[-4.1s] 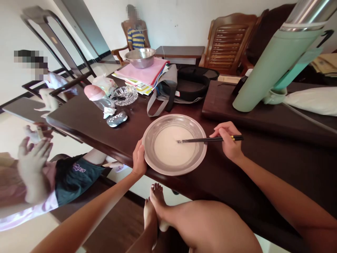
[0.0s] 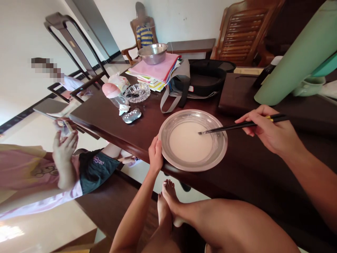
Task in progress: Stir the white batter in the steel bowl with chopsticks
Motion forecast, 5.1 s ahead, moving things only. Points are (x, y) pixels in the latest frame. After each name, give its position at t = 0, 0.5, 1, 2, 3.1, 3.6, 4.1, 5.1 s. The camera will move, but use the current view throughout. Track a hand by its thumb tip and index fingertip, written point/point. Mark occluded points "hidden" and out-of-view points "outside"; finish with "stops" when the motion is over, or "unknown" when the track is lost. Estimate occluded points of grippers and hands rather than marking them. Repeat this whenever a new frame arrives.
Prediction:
pair of black chopsticks: (243, 125) (231, 133) (232, 125) (228, 131) (229, 133) (234, 129) (235, 133) (235, 133)
right hand: (245, 114)/(247, 124) (236, 125)/(233, 131) (237, 115)/(234, 123) (232, 123)/(229, 130) (233, 125)/(231, 133) (236, 121)/(233, 129) stops

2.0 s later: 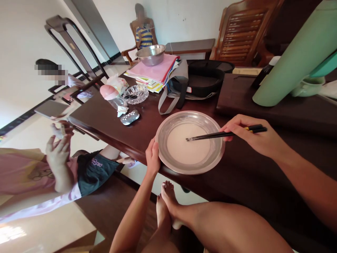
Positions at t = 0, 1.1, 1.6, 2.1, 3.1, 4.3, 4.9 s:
pair of black chopsticks: (226, 134) (226, 136) (231, 131) (233, 136) (233, 136) (225, 137) (234, 139)
right hand: (229, 126)/(227, 133) (230, 127)/(229, 136) (233, 124)/(231, 132) (232, 126)/(231, 135) (232, 125)/(231, 135) (229, 131)/(228, 137) (233, 126)/(232, 139)

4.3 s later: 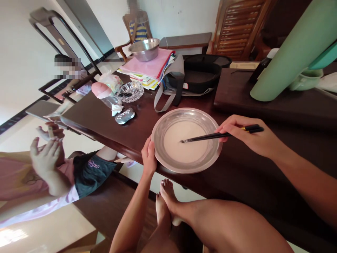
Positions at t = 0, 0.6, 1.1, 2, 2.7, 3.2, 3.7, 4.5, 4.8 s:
pair of black chopsticks: (222, 134) (231, 136) (223, 134) (232, 137) (233, 138) (222, 137) (235, 136) (228, 140) (230, 140)

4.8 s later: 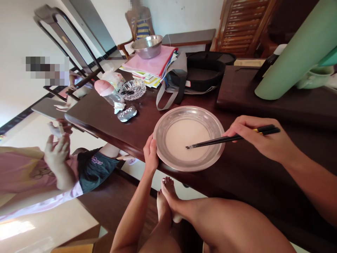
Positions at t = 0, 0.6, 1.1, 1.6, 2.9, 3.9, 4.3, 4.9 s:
pair of black chopsticks: (233, 138) (238, 136) (226, 137) (237, 135) (233, 133) (237, 133) (239, 135) (234, 133)

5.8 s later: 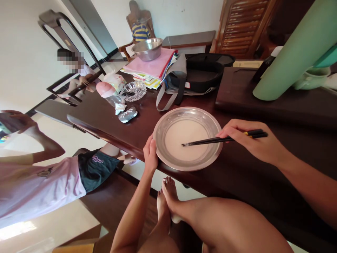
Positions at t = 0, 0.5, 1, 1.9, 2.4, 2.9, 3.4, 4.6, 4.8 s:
pair of black chopsticks: (224, 139) (230, 134) (235, 138) (223, 140) (230, 136) (230, 142) (226, 134) (233, 140) (226, 136)
right hand: (227, 132)/(225, 140) (229, 127)/(227, 136) (232, 125)/(229, 139) (225, 134)/(221, 141) (227, 129)/(225, 139) (227, 130)/(224, 141) (228, 129)/(225, 137) (229, 130)/(227, 140) (226, 132)/(224, 140)

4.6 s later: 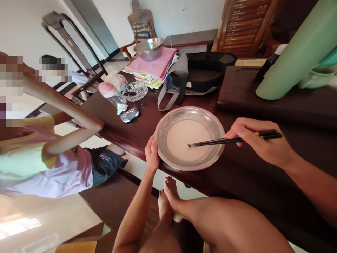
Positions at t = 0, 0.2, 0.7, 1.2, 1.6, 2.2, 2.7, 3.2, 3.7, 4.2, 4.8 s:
pair of black chopsticks: (235, 140) (227, 136) (229, 142) (228, 136) (235, 137) (226, 138) (234, 141) (223, 140) (236, 140) (222, 142) (230, 143)
right hand: (231, 130)/(229, 140) (228, 132)/(226, 140) (228, 131)/(226, 142) (227, 131)/(224, 138) (232, 129)/(229, 139) (227, 132)/(224, 141) (230, 131)/(226, 142) (225, 136)/(221, 141) (231, 131)/(226, 141) (225, 136)/(221, 143) (227, 132)/(224, 142)

